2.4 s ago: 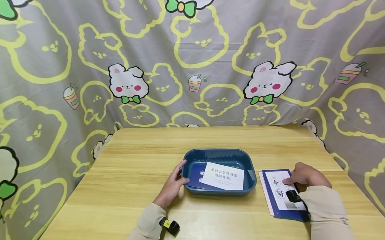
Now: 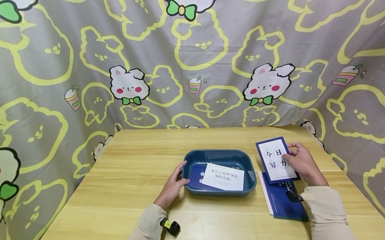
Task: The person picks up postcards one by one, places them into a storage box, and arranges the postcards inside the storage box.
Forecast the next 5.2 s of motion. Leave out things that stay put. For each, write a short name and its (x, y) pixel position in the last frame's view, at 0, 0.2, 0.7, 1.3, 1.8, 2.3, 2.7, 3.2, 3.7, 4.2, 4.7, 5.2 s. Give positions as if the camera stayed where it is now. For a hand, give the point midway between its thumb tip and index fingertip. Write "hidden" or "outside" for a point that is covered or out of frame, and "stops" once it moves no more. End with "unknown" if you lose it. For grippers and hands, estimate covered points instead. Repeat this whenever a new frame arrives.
white postcard with blue border: (277, 160) (276, 158) (274, 155) (270, 150) (264, 148) (255, 147) (245, 150) (235, 154) (227, 167) (223, 173) (222, 177) (220, 177)
right hand: (286, 151) (285, 150) (284, 146) (278, 140) (272, 136) (261, 136) (250, 139) (238, 143) (227, 155) (220, 162) (224, 163) (227, 169)

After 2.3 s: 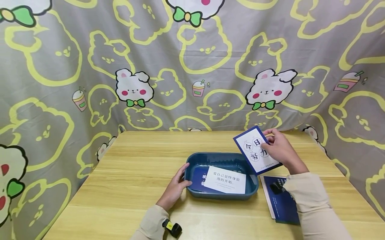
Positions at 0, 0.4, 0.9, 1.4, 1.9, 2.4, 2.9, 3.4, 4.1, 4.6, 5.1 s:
white postcard with blue border: (257, 150) (247, 152) (238, 157) (229, 169) (225, 176) (224, 179) (222, 180) (218, 181) stops
right hand: (264, 139) (253, 142) (241, 146) (229, 158) (222, 164) (227, 166) (229, 172) (228, 169) (253, 157) (274, 167) (292, 189)

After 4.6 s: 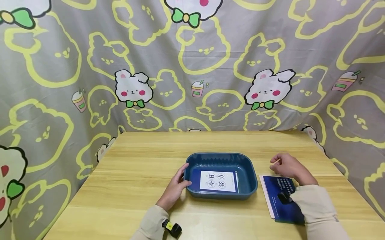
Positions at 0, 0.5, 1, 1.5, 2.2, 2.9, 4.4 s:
dark blue postcard with white text: (283, 199) (285, 195) (285, 191) (288, 186) (292, 179) (294, 175) (284, 166)
pink postcard with red text: (266, 197) (266, 197) (266, 197) (271, 188) (281, 193) stops
right hand: (273, 167) (291, 188) (293, 187) (294, 181) (295, 169) (297, 163) (290, 155)

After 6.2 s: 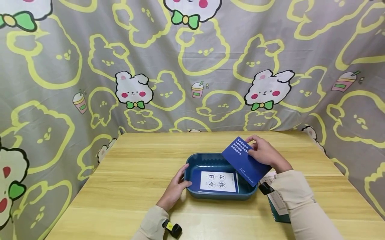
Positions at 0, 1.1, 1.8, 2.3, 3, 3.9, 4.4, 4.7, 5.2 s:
dark blue postcard with white text: (247, 161) (227, 167) (219, 177) (216, 179) stops
pink postcard with red text: (277, 198) (277, 198) (277, 198) (277, 198) (277, 198) (277, 198) (277, 198) (282, 189) (285, 182)
right hand: (249, 146) (227, 156) (218, 166) (216, 170) (218, 167) (261, 162) (281, 176) (287, 184) (290, 176)

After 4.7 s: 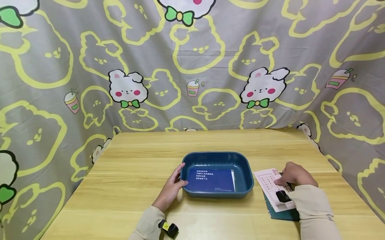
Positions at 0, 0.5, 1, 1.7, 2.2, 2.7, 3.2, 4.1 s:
pink postcard with red text: (277, 189) (280, 182) (280, 177) (279, 175) (277, 172) (275, 169) (273, 168) (269, 165)
right hand: (282, 181) (285, 173) (288, 167) (287, 164) (286, 162) (284, 159) (282, 157) (276, 152)

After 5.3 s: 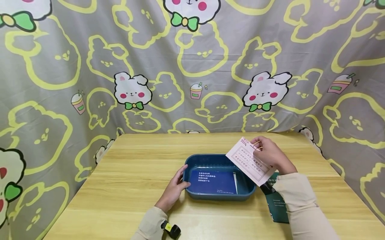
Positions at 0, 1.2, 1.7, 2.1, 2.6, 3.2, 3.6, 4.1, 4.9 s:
pink postcard with red text: (251, 161) (229, 168) (222, 172) (217, 176) (212, 179) (210, 183) stops
right hand: (255, 148) (229, 155) (222, 161) (216, 166) (211, 171) (208, 173) (223, 162) (252, 151) (288, 181)

